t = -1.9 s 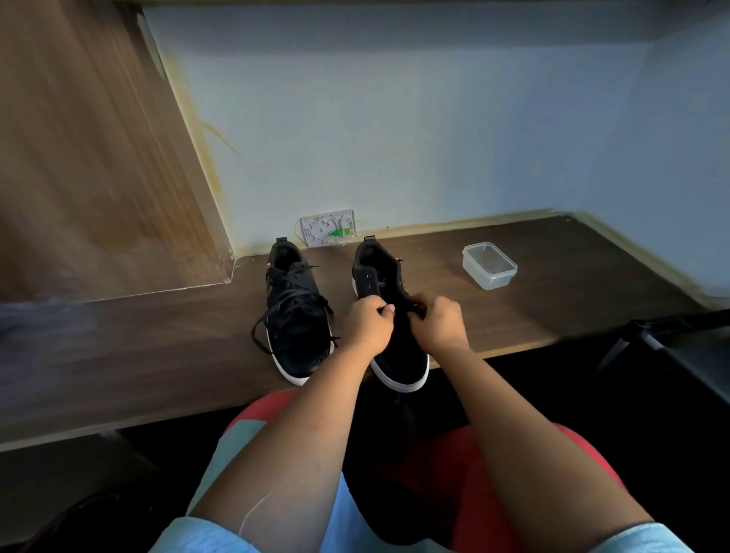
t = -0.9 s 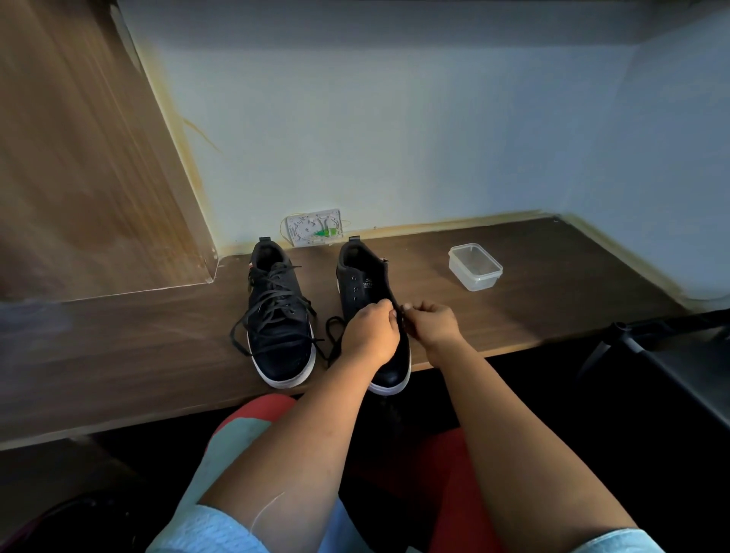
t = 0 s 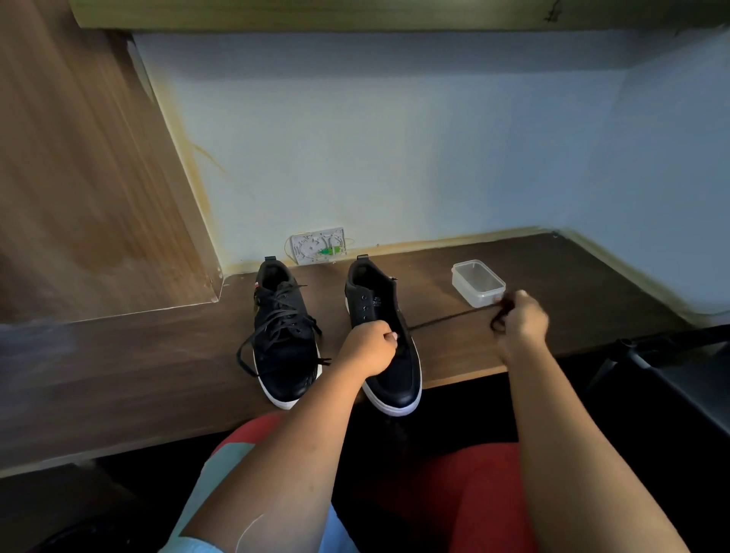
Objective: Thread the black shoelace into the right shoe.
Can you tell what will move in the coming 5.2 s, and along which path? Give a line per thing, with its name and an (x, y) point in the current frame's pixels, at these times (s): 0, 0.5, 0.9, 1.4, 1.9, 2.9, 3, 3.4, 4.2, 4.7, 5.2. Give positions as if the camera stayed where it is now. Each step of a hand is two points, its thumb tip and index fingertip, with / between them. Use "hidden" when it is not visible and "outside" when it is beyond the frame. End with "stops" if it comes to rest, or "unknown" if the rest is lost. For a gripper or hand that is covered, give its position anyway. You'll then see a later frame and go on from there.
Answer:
black sneaker with white sole: (382, 335) (384, 338) (383, 337) (382, 387) (382, 387) (382, 387) (382, 387) (382, 387) (382, 387) (382, 387) (377, 333)
black shoelace: (452, 316) (450, 311) (425, 315) (433, 302) (426, 239) outside hidden outside (556, 222) (436, 354) (460, 329)
left hand: (391, 332)/(388, 347) (392, 332)/(390, 347) (393, 332)/(396, 348) (385, 303)/(393, 316) (407, 87)/(427, 98) unknown
right hand: (513, 295)/(499, 295) (509, 289)/(496, 290) (447, 296)/(437, 305) (468, 266)/(463, 277) (513, 112)/(472, 137) unknown

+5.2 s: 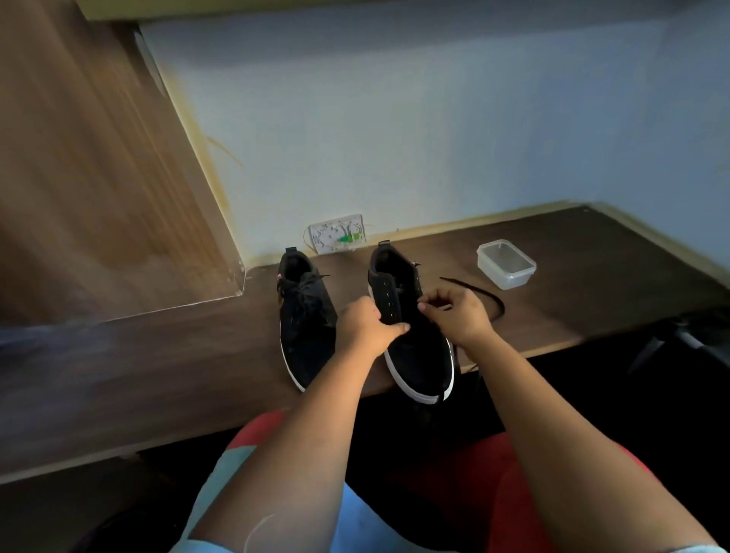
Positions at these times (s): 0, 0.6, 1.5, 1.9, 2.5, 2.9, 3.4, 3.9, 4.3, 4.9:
left hand: (406, 322)/(379, 319) (381, 331)/(377, 322) (319, 306)/(324, 299) (371, 314)/(365, 328) (376, 312)/(373, 313) (279, 268)/(291, 277) (380, 311)/(376, 319) (329, 303)/(318, 297) (377, 314)/(380, 317) (385, 314)/(379, 323)
right hand: (420, 307)/(419, 309) (397, 329)/(389, 325) (394, 327)/(390, 325) (393, 326)/(390, 324) (394, 323)/(392, 325) (393, 323)/(393, 326) (395, 323)/(396, 325) (427, 309)/(410, 303) (426, 327)/(429, 323) (434, 314)/(431, 313)

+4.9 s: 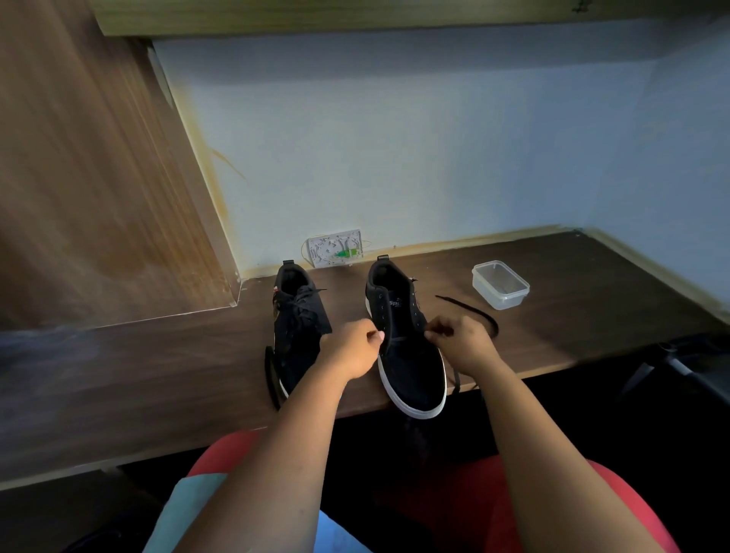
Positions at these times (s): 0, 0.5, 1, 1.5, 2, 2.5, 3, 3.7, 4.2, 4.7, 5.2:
black shoelace: (492, 328) (492, 325) (492, 323) (492, 322) (492, 321) (464, 349) (449, 358) (394, 326) (390, 319) (392, 321) (395, 328)
left hand: (380, 330)/(374, 339) (385, 336)/(380, 345) (407, 339)/(405, 331) (414, 328)/(411, 340) (422, 340)/(419, 339) (422, 332)/(416, 320) (363, 301)/(364, 299) (380, 334)/(380, 326) (386, 306)/(388, 316) (366, 317)/(382, 316) (378, 326)/(386, 325)
right hand: (429, 331)/(426, 331) (441, 337)/(434, 337) (431, 335)/(431, 335) (434, 338)/(432, 333) (431, 331)/(434, 335) (462, 312)/(450, 293) (450, 310)/(452, 307) (410, 322)/(402, 319) (396, 318)/(394, 320) (406, 321)/(402, 315) (401, 331)/(393, 323)

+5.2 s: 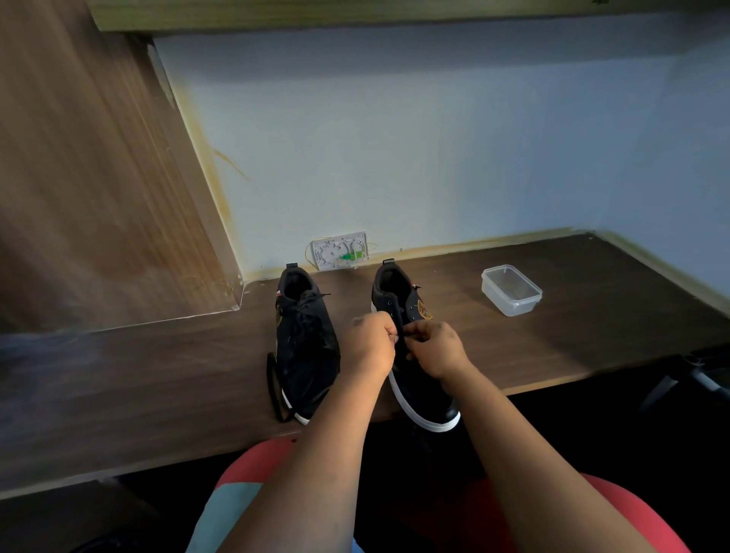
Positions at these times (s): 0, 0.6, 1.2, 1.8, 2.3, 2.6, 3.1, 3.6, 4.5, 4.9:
black sneaker with white sole: (413, 345) (420, 343) (420, 344) (420, 344) (419, 344) (418, 343) (408, 344) (374, 347) stops
black shoelace: (401, 335) (428, 317) (418, 316) (450, 301) (407, 336) (400, 349) (382, 331) (370, 319) (367, 330) (431, 372)
left hand: (383, 333)/(392, 332) (397, 319)/(390, 335) (388, 320)/(388, 329) (388, 320)/(388, 330) (393, 318)/(391, 334) (391, 341)/(393, 356) (374, 318)/(371, 332) (382, 283)/(396, 294) (379, 284)/(387, 296) (376, 290)/(382, 311)
right hand: (408, 338)/(399, 331) (448, 309)/(442, 309) (445, 295)/(442, 303) (493, 283)/(484, 283) (413, 335)/(408, 322) (417, 321)/(419, 321) (421, 325)/(420, 315) (380, 310)/(374, 307) (375, 306)/(372, 307) (393, 331)/(390, 293)

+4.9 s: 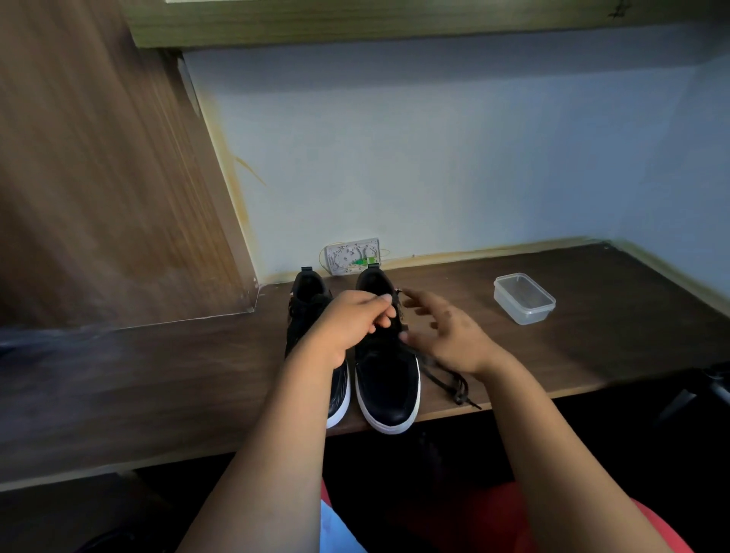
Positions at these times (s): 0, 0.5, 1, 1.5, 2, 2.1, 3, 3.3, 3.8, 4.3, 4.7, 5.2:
black shoelace: (443, 377) (474, 382) (397, 343) (388, 352) (385, 369) (385, 370) (398, 339) (392, 335) (379, 339) (390, 340) (384, 337) (373, 323)
left hand: (389, 295)/(395, 315) (406, 338)/(402, 337) (301, 248)/(304, 259) (253, 260)/(254, 249) (279, 267)/(274, 273) (310, 297)/(300, 309) (377, 331)/(392, 328) (386, 330)/(386, 325) (338, 276)/(352, 272) (377, 310)/(379, 320) (387, 301)/(379, 295) (306, 268)/(311, 269)
right hand: (405, 336)/(402, 298) (498, 278)/(493, 296) (452, 306)/(447, 321) (525, 307)/(530, 317) (428, 321)/(427, 332) (419, 326)/(418, 338) (402, 331)/(407, 332) (398, 334)/(393, 309) (431, 337)/(399, 317) (422, 325)/(405, 318) stops

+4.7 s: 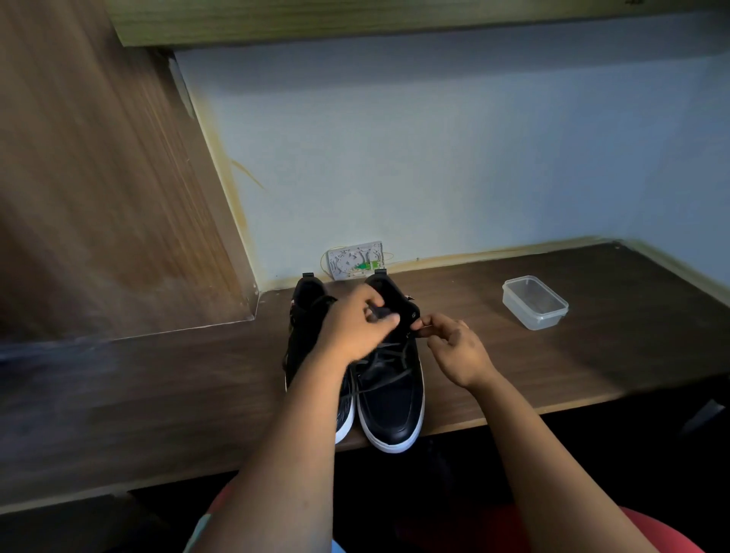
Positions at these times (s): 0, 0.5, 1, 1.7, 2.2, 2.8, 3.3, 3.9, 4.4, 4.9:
black sneaker with white sole: (389, 361) (389, 362) (389, 362) (390, 362) (391, 361) (390, 361) (391, 362) (421, 363) stops
black shoelace: (390, 348) (378, 333) (403, 333) (388, 349) (399, 352) (392, 344) (399, 333) (395, 331) (444, 308) (453, 296)
left hand: (393, 310)/(384, 304) (307, 276)/(312, 277) (395, 337)/(392, 341) (379, 343)/(377, 337) (389, 352)/(382, 353) (378, 334)/(384, 317) (393, 332)/(397, 323) (369, 307)/(371, 327) (367, 278)/(371, 301) (381, 281)/(386, 305)
right hand: (432, 338)/(412, 331) (427, 334)/(414, 331) (419, 339)/(415, 333) (397, 348)/(419, 344) (407, 352)/(417, 347) (417, 343)/(401, 315) (417, 327)/(413, 332) (436, 320)/(429, 312) (491, 308)/(474, 318) (520, 301)/(508, 309)

